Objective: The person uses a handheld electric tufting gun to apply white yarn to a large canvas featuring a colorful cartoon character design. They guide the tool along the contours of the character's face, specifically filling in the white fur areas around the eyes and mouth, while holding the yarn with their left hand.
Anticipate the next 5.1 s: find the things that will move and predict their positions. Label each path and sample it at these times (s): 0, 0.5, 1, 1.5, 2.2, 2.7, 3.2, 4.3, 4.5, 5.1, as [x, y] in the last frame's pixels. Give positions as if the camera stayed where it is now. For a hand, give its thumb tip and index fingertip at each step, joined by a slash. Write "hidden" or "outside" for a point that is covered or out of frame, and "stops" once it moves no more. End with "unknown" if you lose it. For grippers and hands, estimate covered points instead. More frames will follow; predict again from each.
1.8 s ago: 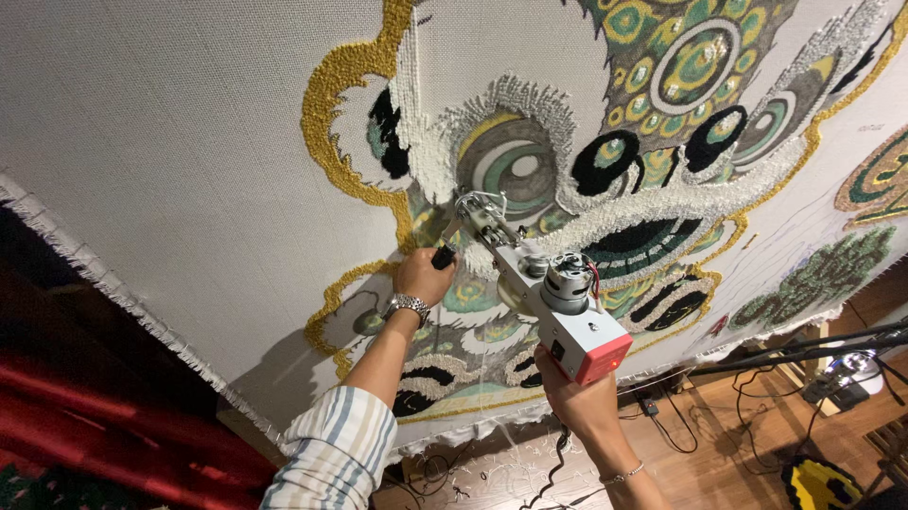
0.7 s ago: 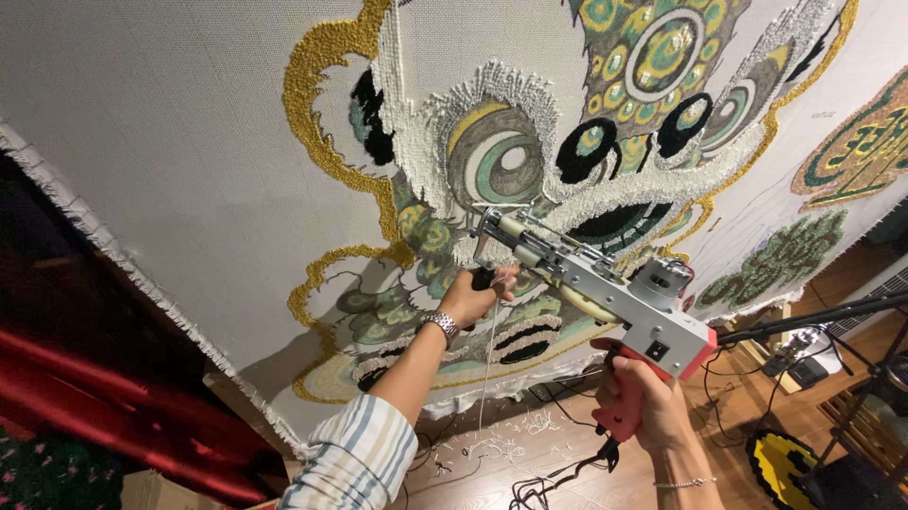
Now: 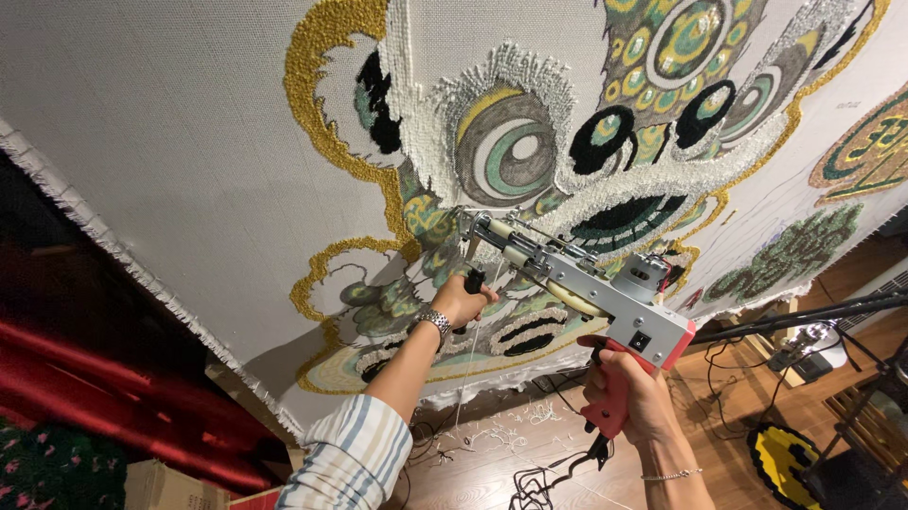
grey and red electric tufting gun: [596, 295] [583, 284] [555, 279] [554, 275] [555, 273] [547, 277] [543, 280] [622, 305] [613, 308] [602, 295]
white yarn strand: [471, 347] [479, 347] [459, 334] [488, 334] [500, 317] [489, 313] [494, 325] [499, 356] [488, 358] [475, 355]
left hand: [487, 298]/[490, 302] [495, 281]/[491, 285] [479, 260]/[472, 269] [473, 246]/[463, 264] [475, 239]/[464, 262] [478, 234]/[471, 257] [480, 235]/[466, 257] [518, 281]/[521, 279] [502, 289]/[512, 294] [492, 295]/[493, 302]
right hand: [606, 355]/[584, 343] [596, 346]/[576, 338] [548, 331]/[539, 328] [544, 327]/[543, 329] [548, 328]/[540, 329] [541, 329]/[542, 334] [541, 333]/[549, 320] [633, 375]/[613, 352] [622, 377]/[607, 358] [612, 360]/[589, 347]

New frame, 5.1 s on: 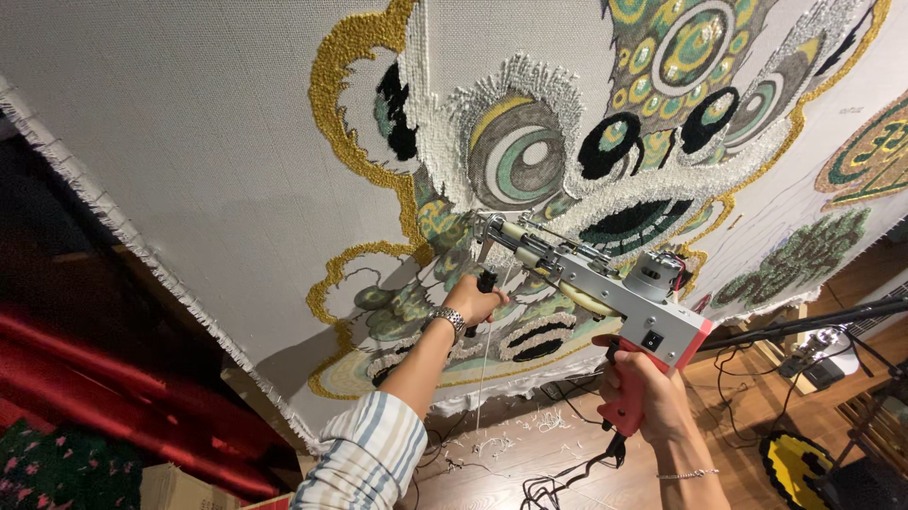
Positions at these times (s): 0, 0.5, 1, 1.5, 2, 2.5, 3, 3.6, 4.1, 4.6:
grey and red electric tufting gun: [610, 293] [603, 287] [561, 279] [559, 277] [563, 276] [600, 285] [638, 303] [616, 300] [607, 291] [582, 276]
white yarn strand: [485, 354] [487, 352] [487, 332] [486, 328] [512, 334] [513, 334] [521, 352] [498, 356] [497, 348] [491, 336]
left hand: [502, 294]/[503, 302] [503, 289]/[505, 299] [492, 257]/[480, 270] [485, 247]/[476, 267] [487, 241]/[481, 254] [519, 264]/[518, 266] [535, 288]/[530, 291] [518, 295]/[510, 301] [508, 291]/[503, 296] [507, 267]/[499, 276]
right hand: [622, 356]/[599, 343] [614, 349]/[593, 336] [560, 333]/[553, 322] [555, 332]/[551, 331] [558, 329]/[550, 323] [602, 350]/[599, 337] [650, 373]/[626, 353] [626, 366]/[600, 351] [615, 351]/[591, 342] [587, 335]/[572, 327]

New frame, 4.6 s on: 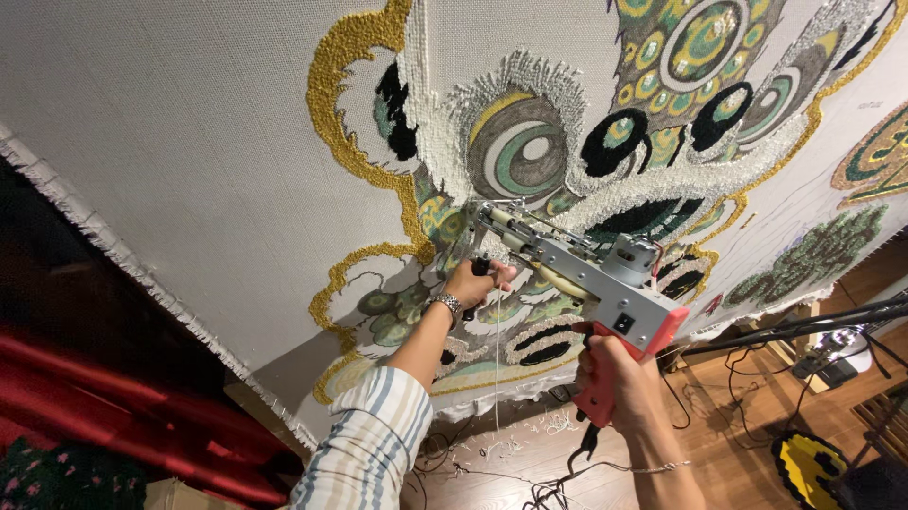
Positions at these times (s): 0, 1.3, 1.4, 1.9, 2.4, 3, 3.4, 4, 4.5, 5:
grey and red electric tufting gun: [590, 279] [565, 285] [564, 285] [560, 284] [559, 286] [607, 276] [647, 300] [672, 307] [636, 318] [622, 315]
white yarn strand: [498, 340] [516, 323] [514, 322] [529, 325] [546, 331] [540, 322] [539, 346] [546, 352] [518, 369] [505, 368]
left hand: [513, 270]/[505, 279] [496, 246]/[497, 258] [498, 243]/[483, 261] [499, 240]/[490, 263] [496, 237]/[495, 247] [525, 257]/[522, 251] [547, 275]/[548, 280] [557, 294]/[554, 295] [530, 305]/[534, 316] [513, 307]/[517, 315]
right hand: [596, 339]/[581, 331] [561, 337]/[560, 336] [560, 337]/[561, 339] [561, 338]/[567, 329] [563, 341]/[569, 322] [618, 343]/[608, 325] [665, 371]/[637, 344] [690, 387]/[655, 355] [655, 391]/[624, 370] [637, 382]/[604, 367]

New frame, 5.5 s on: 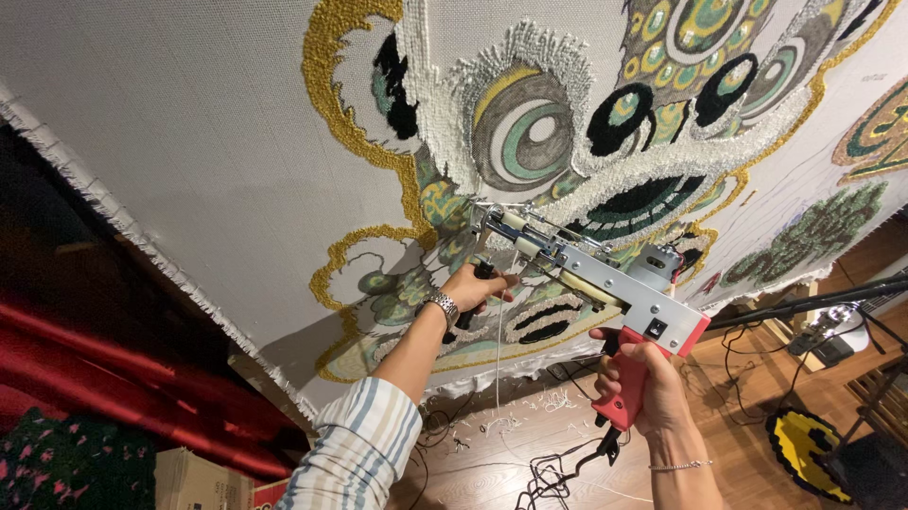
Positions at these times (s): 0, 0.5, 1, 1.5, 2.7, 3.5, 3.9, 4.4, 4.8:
grey and red electric tufting gun: [610, 283] [602, 275] [573, 261] stops
white yarn strand: [499, 340] [495, 337] [474, 323] [506, 315] [524, 314] [503, 309] [542, 304] [525, 296] [528, 302]
left hand: [516, 280]/[505, 288] [510, 273]/[503, 279] [489, 249]/[471, 267] [478, 243]/[440, 237] [479, 238]/[462, 255] [484, 236]/[460, 248] [487, 231]/[468, 248] [489, 227]/[475, 256] [489, 226]/[477, 254]
right hand: [628, 347]/[595, 336] [618, 338]/[585, 328] [566, 314]/[543, 310] [553, 315]/[539, 316] [558, 318]/[542, 319] [561, 316]/[547, 316] [565, 317]/[554, 316] stops

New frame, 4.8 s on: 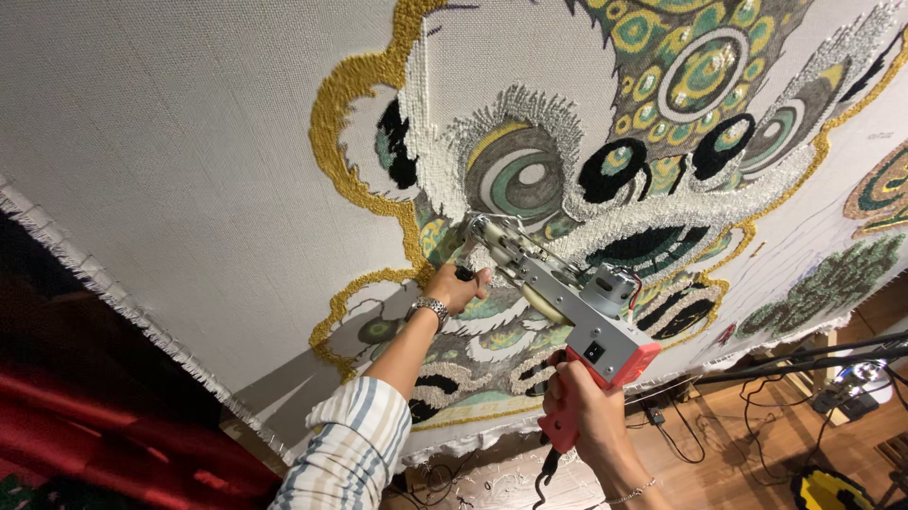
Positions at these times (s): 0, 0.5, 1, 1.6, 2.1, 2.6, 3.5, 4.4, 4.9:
grey and red electric tufting gun: [572, 306] [570, 305] [563, 310] [560, 313] [569, 310] [641, 313] [641, 334] [620, 328] [618, 326]
white yarn strand: [529, 347] [505, 352] [538, 359] [530, 357] [532, 352] [544, 362] [529, 378] [517, 384] [513, 384]
left hand: [491, 271]/[479, 298] [491, 270]/[480, 297] [496, 269]/[494, 285] [496, 266]/[492, 283] [504, 271]/[500, 278] [547, 293]/[551, 302] [535, 316]/[540, 328] [522, 321]/[520, 331] [522, 321]/[517, 327]
right hand: [564, 365]/[555, 364] [562, 363]/[555, 361] [562, 369]/[558, 361] [561, 372]/[558, 365] [570, 369]/[571, 352] [660, 381]/[633, 354] [661, 404]/[627, 383] [636, 394]/[602, 378] [635, 392]/[600, 379]

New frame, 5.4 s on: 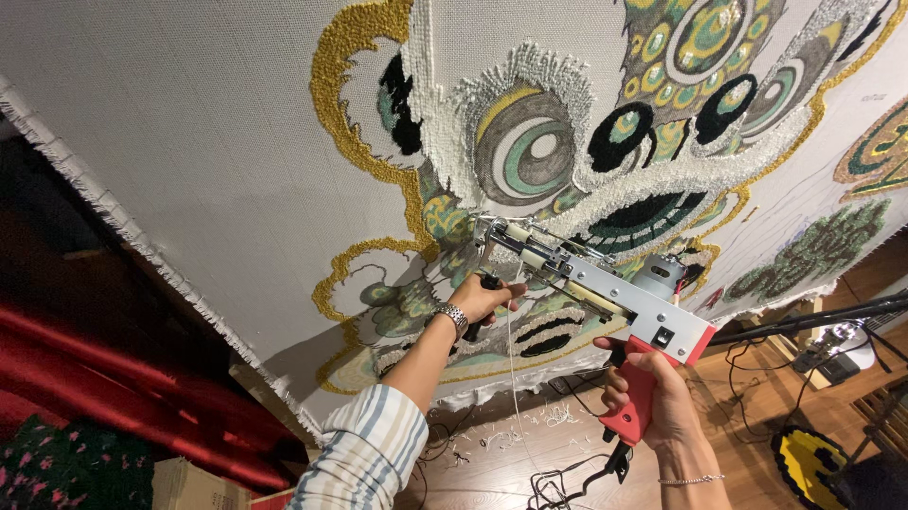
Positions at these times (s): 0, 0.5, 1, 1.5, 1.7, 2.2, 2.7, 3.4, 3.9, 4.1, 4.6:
grey and red electric tufting gun: [619, 293] [607, 285] [572, 277] [563, 276] [565, 273] [569, 273] [565, 275] [562, 275] [564, 277] [566, 278] [599, 277]
white yarn strand: [511, 354] [504, 346] [500, 342] [517, 334] [491, 334] [502, 331] [547, 312] [519, 315] [524, 311] [521, 312] [524, 329]
left hand: [514, 292]/[515, 295] [514, 284]/[503, 295] [482, 261]/[467, 275] [478, 255]/[461, 274] [476, 253]/[459, 273] [478, 251]/[464, 270] [484, 247]/[467, 269] [484, 244]/[463, 261] [485, 241]/[461, 256] [486, 239]/[459, 251] [522, 252]/[513, 254]
right hand: [635, 356]/[599, 345] [621, 347]/[586, 337] [565, 331]/[543, 327] [552, 336]/[540, 333] [554, 333]/[541, 330] [557, 335]/[547, 332] [559, 332]/[552, 331] [556, 333]/[550, 330] [558, 331]/[552, 335] [562, 333]/[553, 331] [600, 346]/[584, 329]

